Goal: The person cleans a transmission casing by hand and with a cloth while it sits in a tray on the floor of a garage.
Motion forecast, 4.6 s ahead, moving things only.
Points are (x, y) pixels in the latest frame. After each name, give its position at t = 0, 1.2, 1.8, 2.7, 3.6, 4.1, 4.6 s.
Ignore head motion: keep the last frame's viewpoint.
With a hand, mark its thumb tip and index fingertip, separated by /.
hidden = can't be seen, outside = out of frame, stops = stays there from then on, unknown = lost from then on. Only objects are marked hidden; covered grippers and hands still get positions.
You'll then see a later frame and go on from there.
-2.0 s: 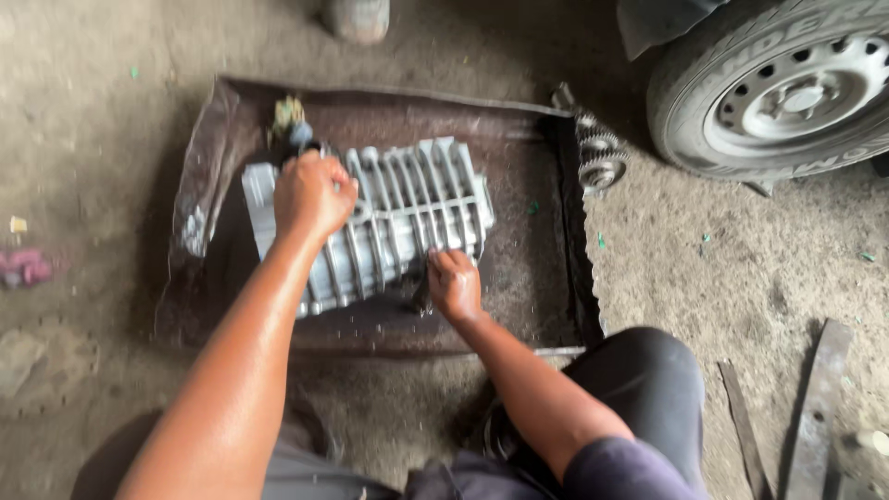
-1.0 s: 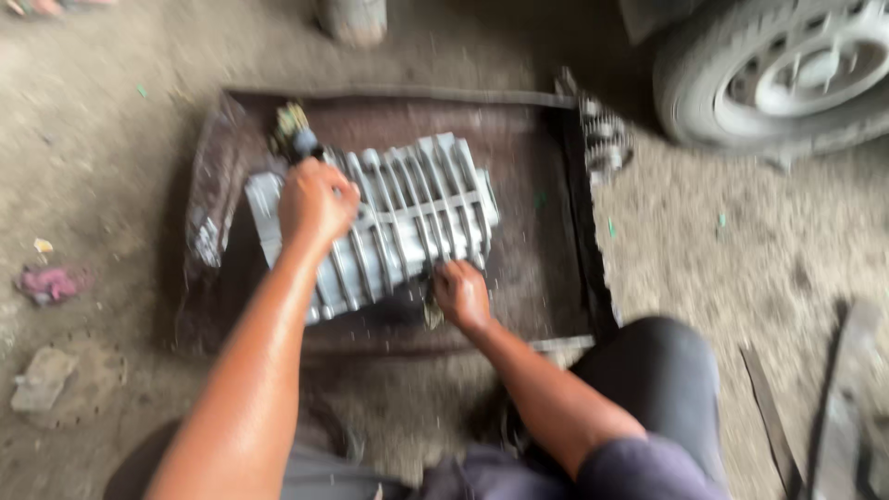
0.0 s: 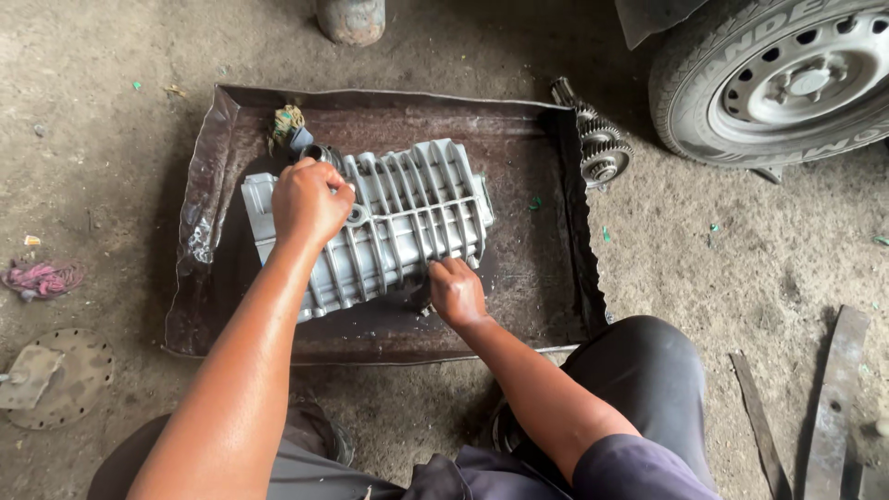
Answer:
ribbed silver transmission casing: (372, 226) (372, 225) (373, 228) (373, 228) (376, 228) (397, 241) (395, 241)
dirty olive-green cloth: (425, 293) (408, 290) (409, 297) (407, 299) (425, 277) (441, 286) (438, 288)
left hand: (345, 188)/(338, 192) (345, 189)/(338, 192) (350, 189)/(340, 193) (351, 188)/(342, 191) (346, 192)/(344, 199) (375, 211)/(364, 223) (383, 215)/(364, 221)
right hand: (434, 272)/(436, 276) (418, 276)/(412, 267) (413, 276)/(414, 271) (409, 274)/(408, 264) (436, 232)/(442, 220) (443, 228)/(451, 219) (444, 233)/(452, 221)

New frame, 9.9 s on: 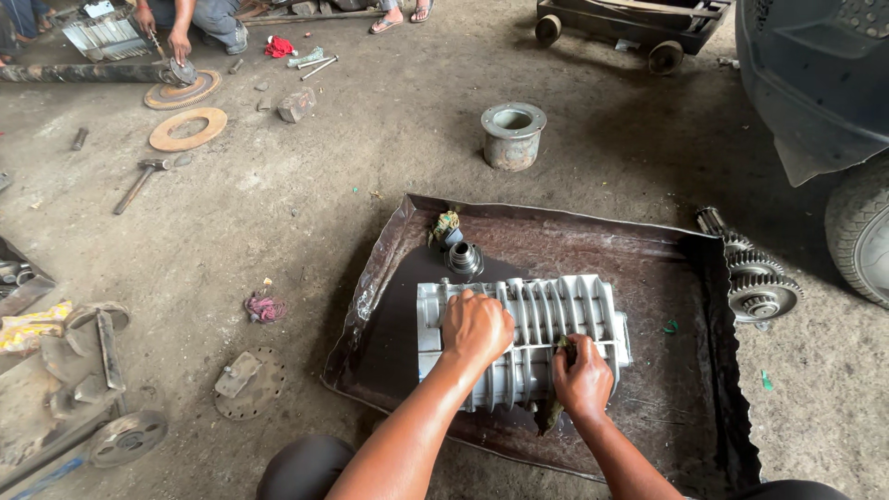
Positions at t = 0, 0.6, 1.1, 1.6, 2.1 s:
dirty olive-green cloth: (550, 401) (549, 410) (550, 396) (564, 404) (524, 372)
left hand: (505, 311)/(490, 320) (504, 332)/(493, 319) (502, 316)/(488, 312) (507, 326)/(495, 323) (506, 327)/(494, 325)
right hand: (562, 349)/(571, 339) (559, 353)/(568, 344) (557, 378)/(559, 365) (572, 342)/(574, 329) (526, 355)/(524, 340)

